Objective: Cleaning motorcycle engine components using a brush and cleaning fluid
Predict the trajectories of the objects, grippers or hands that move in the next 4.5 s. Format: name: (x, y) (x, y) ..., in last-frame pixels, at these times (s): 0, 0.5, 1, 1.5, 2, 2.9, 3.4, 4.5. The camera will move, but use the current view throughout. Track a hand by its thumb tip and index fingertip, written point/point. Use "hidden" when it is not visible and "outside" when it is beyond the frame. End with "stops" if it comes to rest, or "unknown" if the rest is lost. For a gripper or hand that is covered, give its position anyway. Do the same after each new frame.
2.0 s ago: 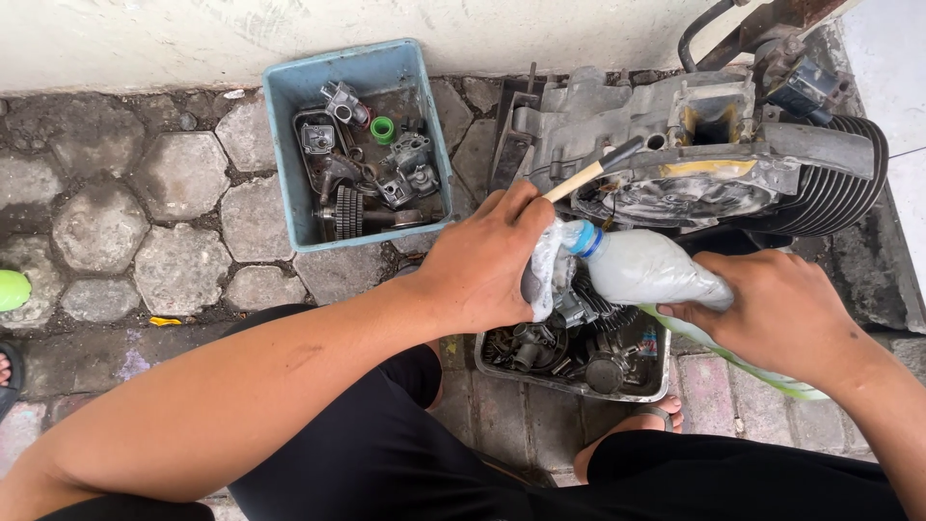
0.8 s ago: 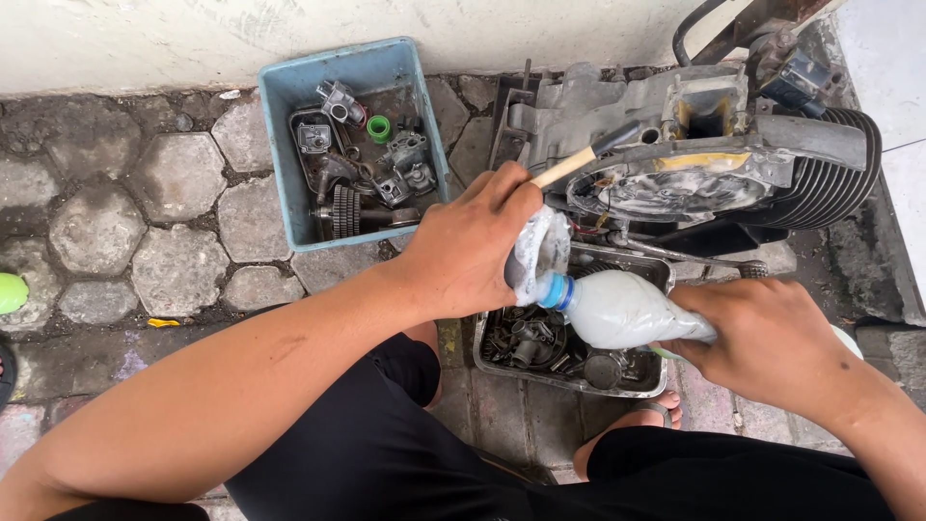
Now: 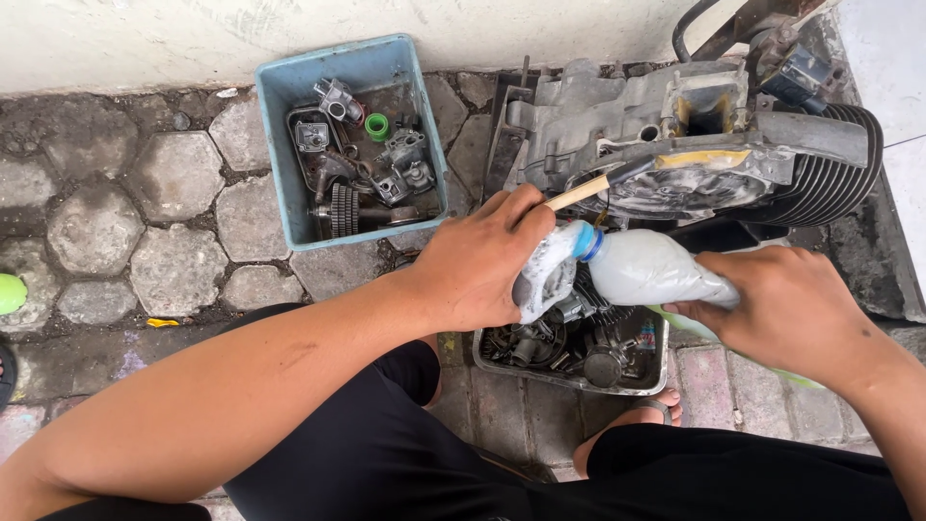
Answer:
soapy metal engine part: (546, 274) (537, 259) (536, 263) (536, 277) (548, 264) (671, 244) (729, 264) (679, 348)
wooden-handled paintbrush: (582, 191) (566, 170) (573, 186) (578, 195) (577, 179) (687, 115) (760, 154) (726, 225)
plastic cleaner bottle with blue cap: (692, 287) (684, 291) (673, 320) (685, 301) (703, 290) (748, 315) (745, 314) (820, 318)
left hand: (515, 304)/(536, 233) (513, 294)/(525, 222) (508, 296)/(534, 225) (512, 297)/(537, 230) (519, 301)/(534, 227) (658, 298)/(656, 197) (700, 319)/(737, 208) (651, 399)/(684, 293)
right hand: (676, 312)/(691, 270) (674, 324)/(690, 287) (681, 343)/(678, 316) (681, 327)/(690, 299) (696, 315)/(713, 291) (763, 337)/(755, 309) (758, 343)/(757, 306) (710, 217)/(658, 212)

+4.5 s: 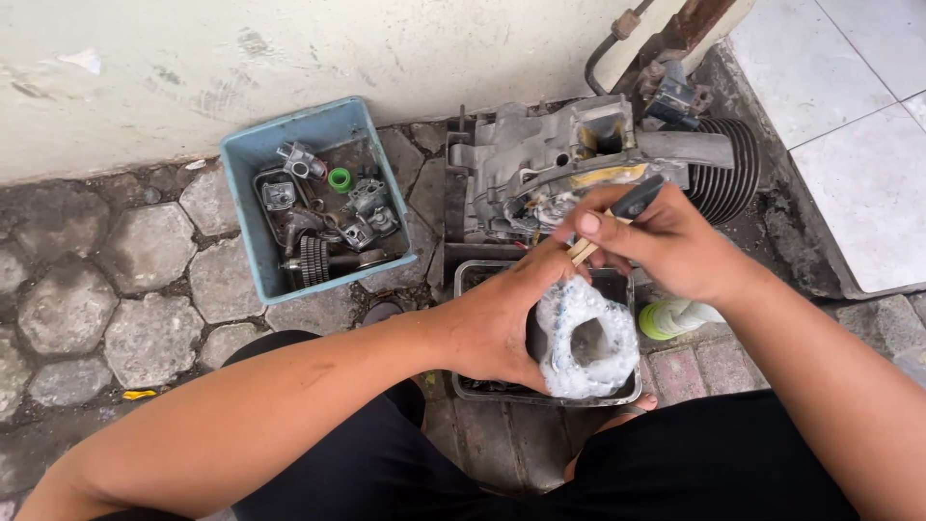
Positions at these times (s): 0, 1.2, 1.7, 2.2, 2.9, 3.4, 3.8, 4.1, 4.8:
soapy metal engine part: (583, 339) (497, 195) (521, 212) (509, 206) (510, 206) (503, 206) (511, 207) (513, 215) (536, 254)
wooden-handled paintbrush: (600, 232) (624, 268) (687, 236) (674, 245) (710, 219) (708, 219) (681, 265) (707, 228) (626, 295)
left hand: (567, 386)/(581, 291) (504, 205)/(486, 195) (525, 242)/(509, 205) (530, 239)/(503, 194) (490, 201)/(503, 196) (512, 220)/(509, 178) (511, 216)/(504, 181) (526, 259)/(511, 188) (515, 302)/(534, 224)
right hand: (583, 226)/(552, 227) (632, 304)/(630, 272) (702, 266)/(699, 242) (681, 268)/(685, 249) (738, 239)/(740, 222) (737, 243)/(728, 215) (682, 279)/(692, 257) (725, 243)/(733, 223) (611, 311)/(612, 293)

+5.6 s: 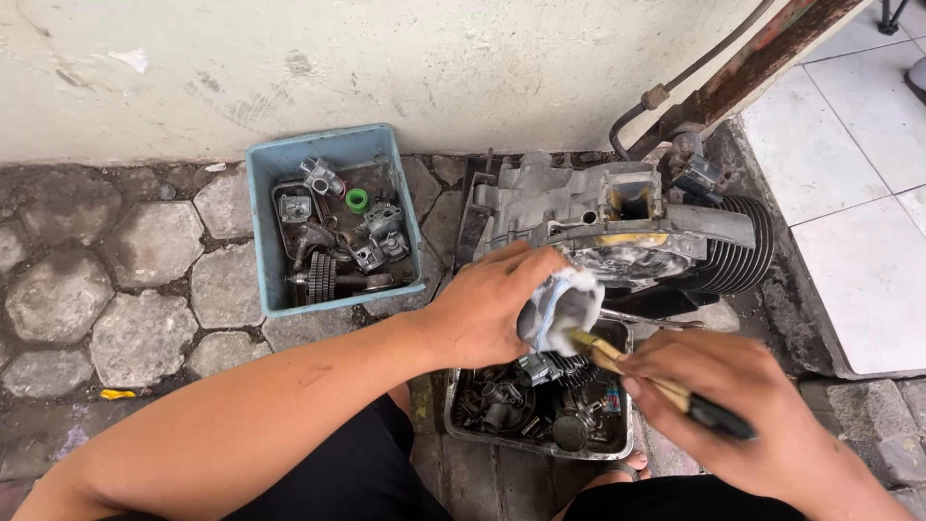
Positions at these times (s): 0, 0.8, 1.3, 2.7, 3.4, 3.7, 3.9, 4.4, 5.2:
soapy metal engine part: (561, 311) (556, 315) (560, 308) (558, 303) (560, 308) (560, 288) (561, 278) (577, 318) (554, 299)
wooden-handled paintbrush: (651, 376) (632, 372) (639, 357) (721, 346) (725, 321) (741, 317) (755, 293) (731, 315) (717, 336)
left hand: (544, 344)/(565, 275) (526, 336)/(562, 282) (536, 341)/(558, 275) (534, 336)/(557, 266) (537, 352)/(563, 269) (568, 343)/(562, 257) (565, 327)/(549, 245) (571, 376)/(587, 279) (558, 349)/(564, 285)
right hand: (630, 379)/(627, 363) (615, 377)/(613, 363) (617, 379)/(615, 362) (719, 355)/(725, 343) (724, 318)/(724, 320) (784, 337)/(780, 316) (799, 317)/(796, 295) (741, 347)/(734, 329) (722, 341)/(712, 325)

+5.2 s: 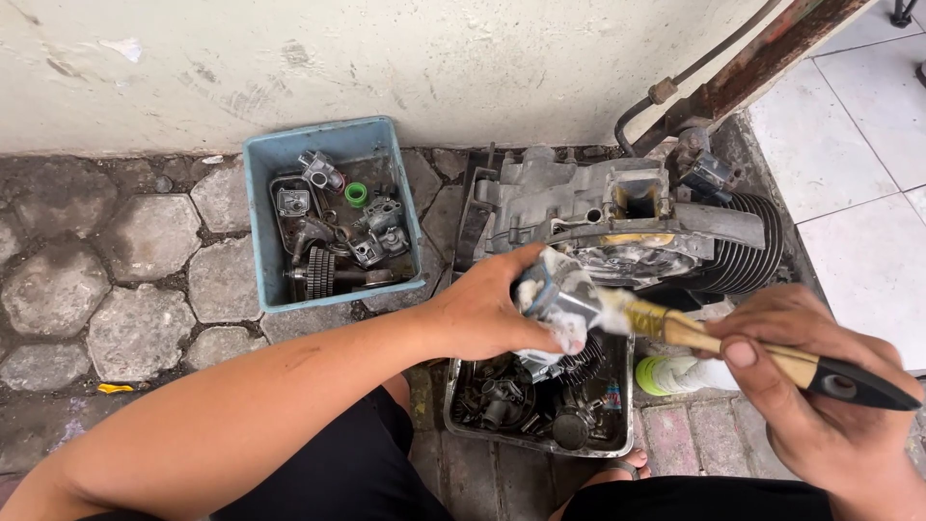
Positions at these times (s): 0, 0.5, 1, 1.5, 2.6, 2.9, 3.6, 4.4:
soapy metal engine part: (558, 301) (549, 289) (547, 307) (550, 304) (559, 319) (561, 315) (561, 333) (565, 284)
wooden-handled paintbrush: (731, 344) (665, 357) (708, 340) (684, 331) (679, 344) (689, 355) (609, 368) (758, 317)
left hand: (563, 354)/(570, 287) (563, 351)/(541, 259) (555, 364)/(540, 282) (526, 349)/(539, 277) (542, 354)/(550, 275) (527, 351)/(549, 269) (514, 328)/(554, 294) (578, 327)/(560, 269)
right hand: (736, 350)/(726, 332) (669, 394)/(650, 352) (707, 370)/(696, 336) (686, 350)/(679, 325) (666, 373)/(657, 345) (686, 355)/(680, 339) (584, 384)/(580, 366) (824, 331)/(815, 317)

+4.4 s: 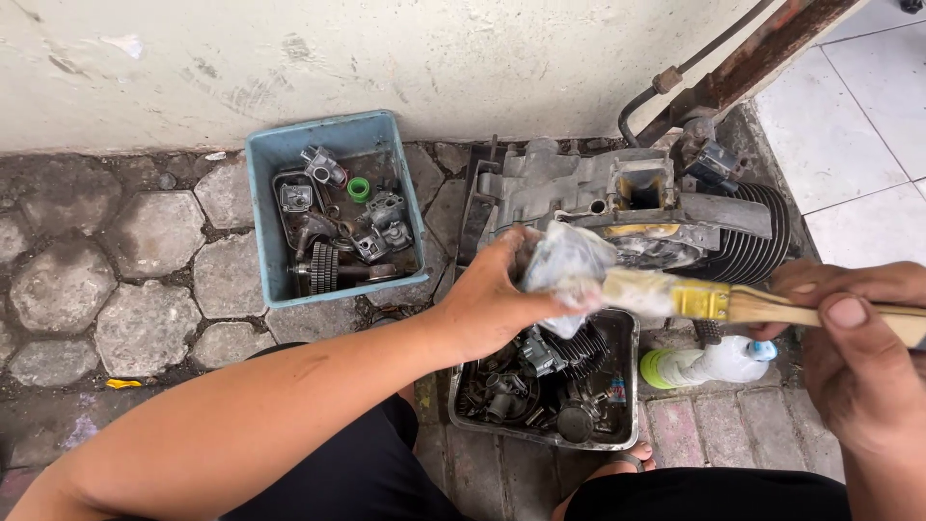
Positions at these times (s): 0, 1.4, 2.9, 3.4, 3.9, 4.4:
wooden-handled paintbrush: (760, 305) (680, 343) (675, 357) (679, 353) (665, 353) (692, 373)
left hand: (578, 317)/(561, 260) (560, 274)/(574, 263) (571, 280)/(579, 282) (566, 286)/(576, 287) (552, 285)/(571, 284) (570, 299)/(587, 281)
right hand: (827, 319)/(818, 305) (662, 357)/(651, 330) (658, 375)/(643, 342) (652, 380)/(639, 346) (648, 371)/(640, 342) (666, 380)/(656, 352)

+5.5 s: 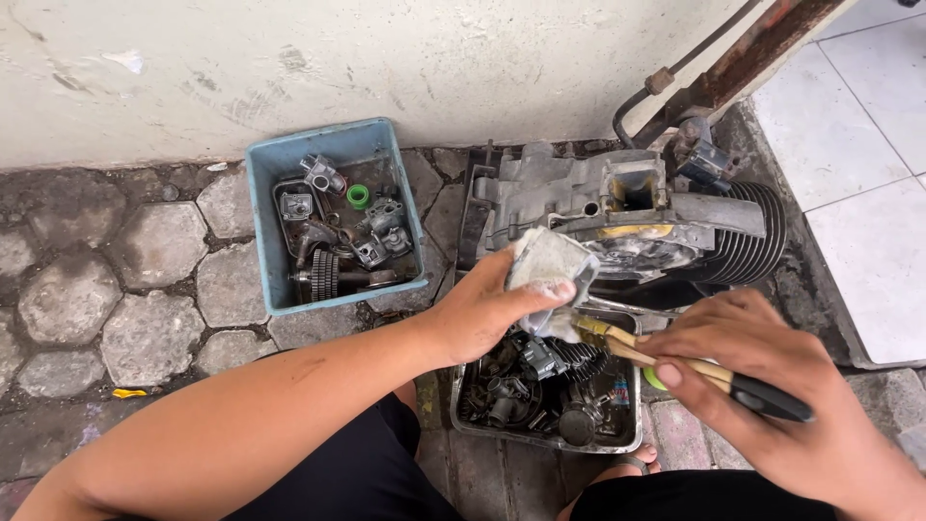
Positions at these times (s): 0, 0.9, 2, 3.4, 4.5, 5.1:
soapy metal engine part: (553, 279) (561, 284) (554, 281) (541, 273) (532, 273) (531, 270)
wooden-handled paintbrush: (677, 362) (759, 319) (713, 333) (660, 380) (672, 360) (634, 387)
left hand: (561, 294)/(578, 281) (577, 328)/(583, 281) (563, 294)/(574, 273) (548, 259)/(544, 244) (548, 261)/(531, 244) (535, 240)/(534, 225)
right hand: (662, 373)/(649, 344) (803, 325)/(785, 312) (723, 347)/(714, 328) (660, 399)/(657, 389) (677, 374)/(660, 344) (625, 414)/(606, 382)

